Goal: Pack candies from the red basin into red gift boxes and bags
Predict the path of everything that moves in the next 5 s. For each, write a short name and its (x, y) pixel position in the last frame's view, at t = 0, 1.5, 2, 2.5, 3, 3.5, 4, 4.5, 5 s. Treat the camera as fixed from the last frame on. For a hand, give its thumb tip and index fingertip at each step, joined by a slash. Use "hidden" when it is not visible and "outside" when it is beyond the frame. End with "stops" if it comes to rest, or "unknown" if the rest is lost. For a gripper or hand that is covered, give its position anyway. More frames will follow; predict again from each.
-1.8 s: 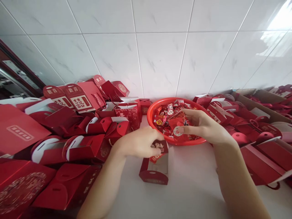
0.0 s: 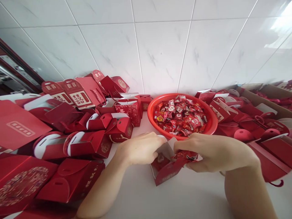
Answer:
small red gift box with rounded flaps: (166, 165) hidden (161, 165) (162, 165) (162, 165) (163, 170) (164, 169) (163, 165) (171, 169)
handful of red wrapped candies: (185, 158) (167, 144) (161, 159) (161, 166) (162, 162) (162, 162) hidden hidden hidden
right hand: (191, 163)/(184, 163) (166, 146)/(161, 146) (169, 153)/(161, 157) (169, 167)/(159, 164) (177, 152)/(178, 154) (162, 189)/(166, 151) (168, 185)/(165, 163) (175, 180)/(173, 180) (184, 166)/(183, 161)

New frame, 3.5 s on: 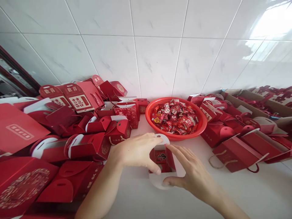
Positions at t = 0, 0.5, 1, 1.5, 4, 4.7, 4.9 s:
small red gift box with rounded flaps: (162, 164) (163, 163) (162, 160) (170, 163) hidden hidden hidden
left hand: (161, 173)/(164, 144) (151, 150)/(158, 149) (152, 151)/(154, 142) (160, 158)/(157, 160) (151, 142)/(155, 132) (135, 97)/(137, 95) (125, 105)/(129, 105)
right hand: (162, 181)/(165, 147) (167, 177)/(164, 159) (173, 172)/(171, 172) (180, 160)/(179, 156) (210, 161)/(207, 152) (146, 188)/(142, 189) (147, 187)/(142, 189)

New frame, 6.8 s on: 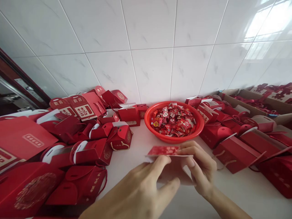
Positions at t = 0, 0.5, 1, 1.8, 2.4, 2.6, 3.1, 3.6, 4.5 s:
red patterned gift bag with gold characters: (170, 163) (164, 156) stops
bunch of red and yellow wrapped candies: hidden hidden hidden (186, 120) (184, 118) (181, 117) stops
left hand: (156, 188)/(178, 180) (160, 150)/(166, 144) (158, 121)/(161, 120) (180, 122)/(180, 120) (156, 132)/(162, 128) (155, 132)/(159, 130) (165, 125)/(163, 125) (173, 109)/(170, 112) (162, 126)/(161, 123)
right hand: (186, 156)/(179, 157) (173, 140)/(174, 152) (187, 137)/(181, 138) (186, 117)/(181, 118) (183, 115)/(184, 115) (181, 113)/(182, 114) (177, 113)/(179, 114) (176, 112)/(175, 111) (175, 113)/(176, 113)

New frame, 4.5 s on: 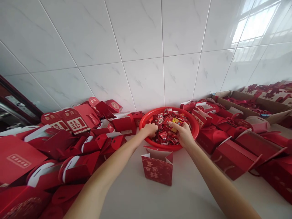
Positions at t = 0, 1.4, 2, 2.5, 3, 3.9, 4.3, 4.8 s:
left hand: (158, 134)/(158, 130) (154, 144)/(155, 143) (162, 122)/(160, 128) (155, 116)/(161, 120) (161, 134)/(160, 133) (150, 127)/(156, 120) (154, 128)/(152, 119) (158, 131)/(154, 123)
right hand: (168, 121)/(170, 120) (168, 121)/(171, 120) (169, 121)/(169, 120) (170, 121)/(171, 119) (171, 120)/(172, 118) (171, 122)/(172, 119) (174, 119)/(176, 117) (175, 119)/(176, 116)

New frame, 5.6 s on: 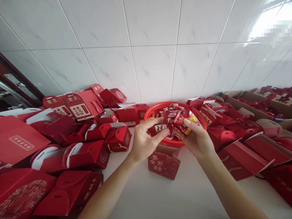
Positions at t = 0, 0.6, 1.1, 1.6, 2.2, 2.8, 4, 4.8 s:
red patterned gift bag with gold characters: (164, 163) (164, 163) (164, 163) (165, 159) (165, 159) (165, 160) (165, 158) (163, 155)
bunch of red and yellow wrapped candies: (183, 121) (193, 122) (197, 124) (183, 137) (174, 140) (163, 147) hidden hidden
red candy packet with double-happiness label: (159, 129) (156, 135) (160, 144) hidden hidden hidden hidden hidden
left hand: (170, 129)/(169, 121) (165, 138)/(169, 131) (164, 146)/(165, 146) (158, 151)/(168, 148) (159, 156)/(166, 145) (160, 158)/(165, 134) (161, 150)/(166, 131) (158, 141)/(162, 133)
right hand: (183, 118)/(183, 111) (186, 120)/(188, 115) (186, 131)/(186, 124) (173, 146)/(171, 139) (164, 152)/(164, 140) (172, 149)/(163, 144) (175, 136)/(173, 129) (172, 143)/(170, 143)

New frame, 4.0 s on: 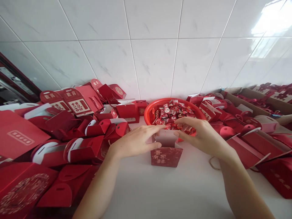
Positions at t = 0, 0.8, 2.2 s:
red patterned gift bag with gold characters: (166, 153) (163, 150) (171, 142)
left hand: (162, 144)/(167, 127) (159, 136)/(162, 128) (163, 127)/(162, 119)
right hand: (175, 131)/(173, 125) (172, 138)/(170, 138) (177, 120)/(172, 116)

